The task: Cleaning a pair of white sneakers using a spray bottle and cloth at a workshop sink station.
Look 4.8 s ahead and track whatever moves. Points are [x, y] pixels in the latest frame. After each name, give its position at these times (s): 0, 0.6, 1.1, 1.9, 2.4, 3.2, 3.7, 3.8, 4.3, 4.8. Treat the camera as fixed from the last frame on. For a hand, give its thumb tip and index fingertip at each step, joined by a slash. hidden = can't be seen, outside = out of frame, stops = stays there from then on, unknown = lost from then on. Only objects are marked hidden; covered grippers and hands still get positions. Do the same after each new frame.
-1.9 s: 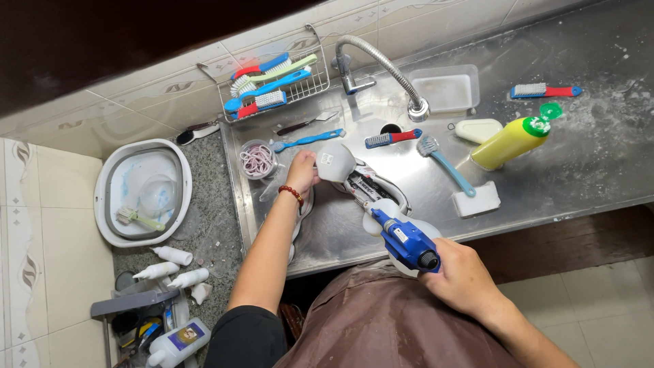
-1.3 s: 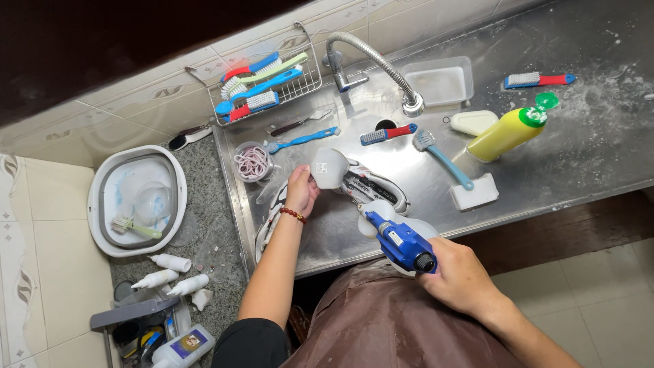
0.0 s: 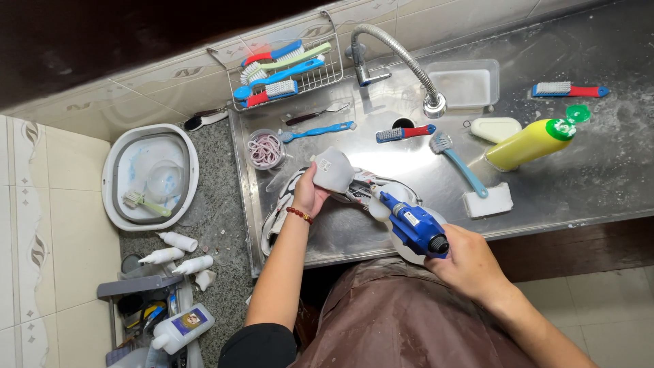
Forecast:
blue spray gun with white bottle: [414, 227] [414, 220] [413, 224] [414, 234] [459, 240] [404, 252] [404, 254] [405, 255] [406, 253] [422, 247]
white sneaker with tongue pulled out: [363, 190] [362, 187] [362, 188] [365, 187] [372, 192] stops
left hand: [312, 163]/[329, 160] [320, 164]/[334, 163] [326, 169]/[340, 170] [335, 166]/[341, 171] [378, 188]/[363, 175] [322, 166]/[325, 167] [329, 166]/[332, 166] [330, 166]/[333, 165] [329, 166]/[333, 165] [322, 159]/[327, 160]
right hand: [429, 263]/[428, 236] [429, 251]/[425, 230] [428, 255]/[424, 235] [432, 268]/[431, 246] [467, 278]/[466, 257] [431, 282]/[433, 263] [430, 281]/[433, 264] [429, 281]/[432, 264] [431, 281]/[432, 260] [441, 282]/[440, 258]

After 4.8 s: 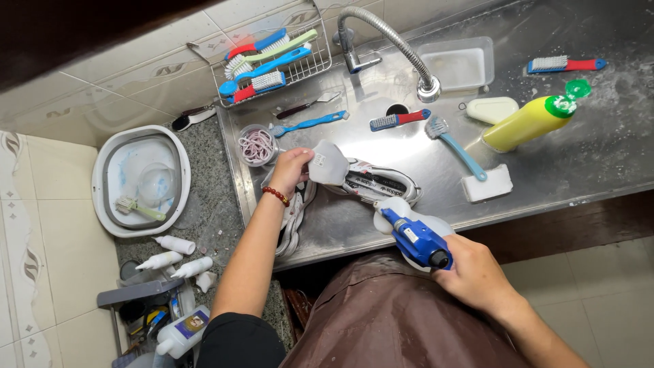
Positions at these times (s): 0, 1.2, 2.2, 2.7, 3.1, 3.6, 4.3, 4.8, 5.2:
blue spray gun with white bottle: [416, 239] [409, 230] [405, 231] [403, 226] [404, 230] [421, 229] [422, 233] [425, 229] [425, 227]
left hand: [313, 154]/[318, 155] [303, 164]/[319, 162] [305, 168]/[323, 163] [328, 183]/[333, 171] [337, 182]/[337, 170] [353, 179]/[350, 161] [353, 179]/[351, 161] stops
right hand: [436, 273]/[435, 250] [426, 264]/[426, 242] [418, 263]/[415, 238] [416, 259]/[413, 236] [418, 260]/[416, 239] [433, 262]/[434, 244] stops

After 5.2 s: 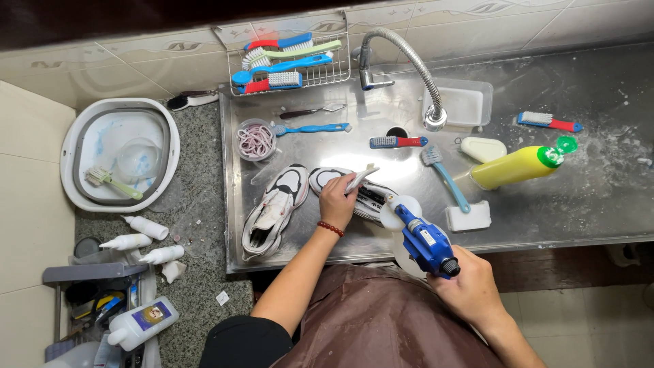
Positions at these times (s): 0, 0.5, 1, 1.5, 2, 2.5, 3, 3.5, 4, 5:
blue spray gun with white bottle: [425, 241] [420, 244] [422, 242] [428, 235] [451, 236] [461, 238] [458, 235] [459, 238] [453, 239] [433, 245]
white sneaker with tongue pulled out: [361, 193] [360, 194] [359, 194] [358, 195] [357, 194] [356, 193] [352, 178] [351, 153] [375, 139] [347, 174]
left hand: [357, 185]/[356, 174] [358, 183]/[357, 175] [359, 183]/[357, 175] [357, 184]/[355, 175] [330, 168]/[322, 172] [360, 200]/[334, 196] [351, 199]/[321, 181] [350, 200]/[338, 154] [342, 181]/[364, 147] [341, 188]/[332, 168]
right hand: [432, 273]/[435, 258] [430, 277]/[427, 259] [431, 275]/[428, 258] [434, 269]/[435, 251] [451, 270]/[457, 260] [456, 272]/[466, 267] [454, 271]/[462, 264] [458, 273]/[464, 266] [458, 273]/[463, 264] [442, 277]/[442, 259]

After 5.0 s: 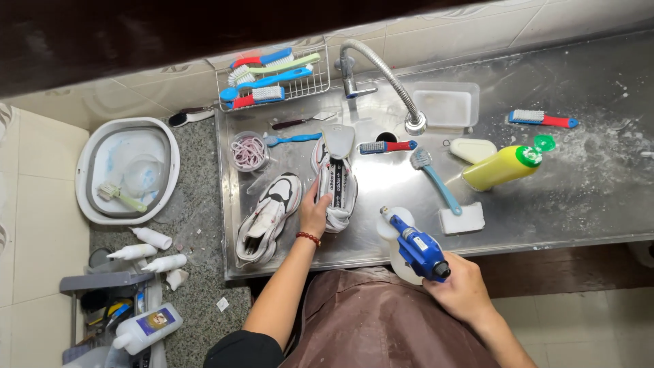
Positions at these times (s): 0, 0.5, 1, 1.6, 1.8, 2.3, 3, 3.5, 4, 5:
blue spray gun with white bottle: [417, 247] [405, 252] [405, 249] [406, 239] [405, 238] [406, 234] [410, 247] [417, 239] [416, 238] [423, 247]
left hand: [328, 195]/[320, 175] [325, 187]/[324, 180] [327, 184]/[326, 179] [330, 187]/[325, 177] [331, 188]/[325, 177] [337, 195]/[326, 179] [350, 198]/[327, 173] [351, 200]/[328, 175] [352, 205]/[329, 177] [331, 187]/[323, 170]
right hand: [426, 280]/[425, 261] [417, 281]/[419, 264] [418, 279]/[418, 264] [418, 270]/[416, 254] [417, 269]/[413, 252] [417, 266]/[416, 251] [421, 278]/[417, 260] [425, 271]/[427, 257] [425, 271]/[427, 257] [429, 278]/[429, 261]

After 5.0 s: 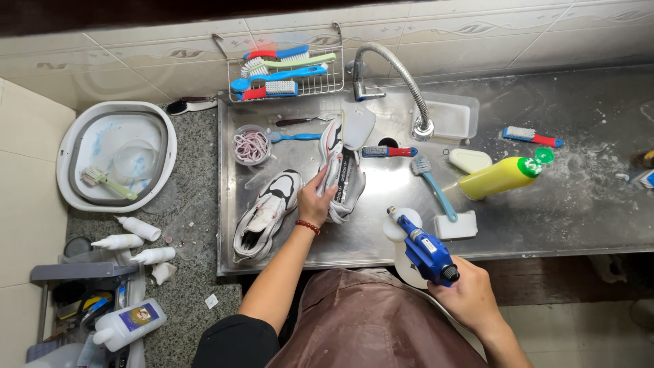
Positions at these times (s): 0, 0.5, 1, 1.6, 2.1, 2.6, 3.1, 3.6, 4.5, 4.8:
blue spray gun with white bottle: [426, 251] [407, 255] [408, 255] [411, 248] [412, 246] [414, 243] [413, 241] [415, 244] [434, 248] [439, 249]
white sneaker with tongue pulled out: [342, 169] [350, 181] [350, 182] [352, 185] [353, 184] [355, 185] [356, 185] [355, 186] [356, 193] [345, 162]
left hand: [335, 187]/[327, 169] [326, 185]/[337, 188] [325, 182]/[338, 185] [327, 187]/[339, 193] [329, 187]/[340, 194] [331, 190]/[341, 194] [334, 193]/[342, 193] [335, 196]/[343, 190] [333, 194]/[340, 192] [346, 207]/[336, 171]
right hand: [431, 282]/[431, 266] [418, 283]/[420, 269] [419, 284]/[420, 270] [420, 279]/[422, 266] [420, 277]/[421, 263] [421, 276]/[422, 260] [421, 274]/[420, 258] [423, 277]/[419, 258] [435, 280]/[439, 267] [439, 282]/[443, 270]

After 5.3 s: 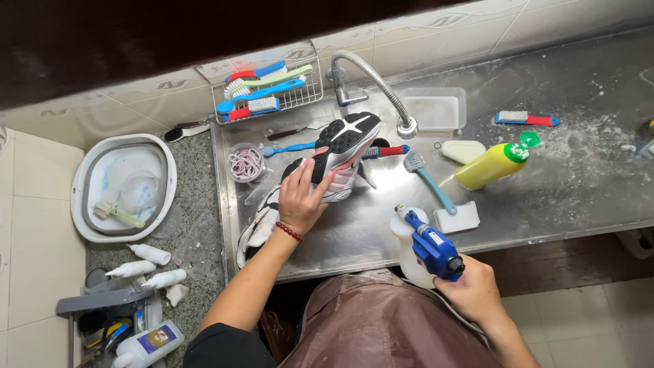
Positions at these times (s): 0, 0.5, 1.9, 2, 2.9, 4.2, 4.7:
blue spray gun with white bottle: [432, 247] [444, 245] [430, 232] [427, 234] [410, 233] [415, 230] [417, 235]
white sneaker with tongue pulled out: [337, 155] [346, 203] [346, 197] [339, 197] [331, 189] [324, 178] [323, 174]
left hand: [323, 203]/[332, 172] [326, 207]/[333, 194] [339, 201]/[325, 194] [334, 198]/[322, 190] [337, 202]/[310, 177] [332, 199]/[306, 167] [332, 195]/[306, 163]
right hand: [436, 279]/[440, 265] [444, 280]/[449, 269] [430, 267]/[434, 255] [428, 268]/[431, 256] [415, 264]/[418, 252] [421, 261]/[424, 249] [425, 266]/[426, 252]

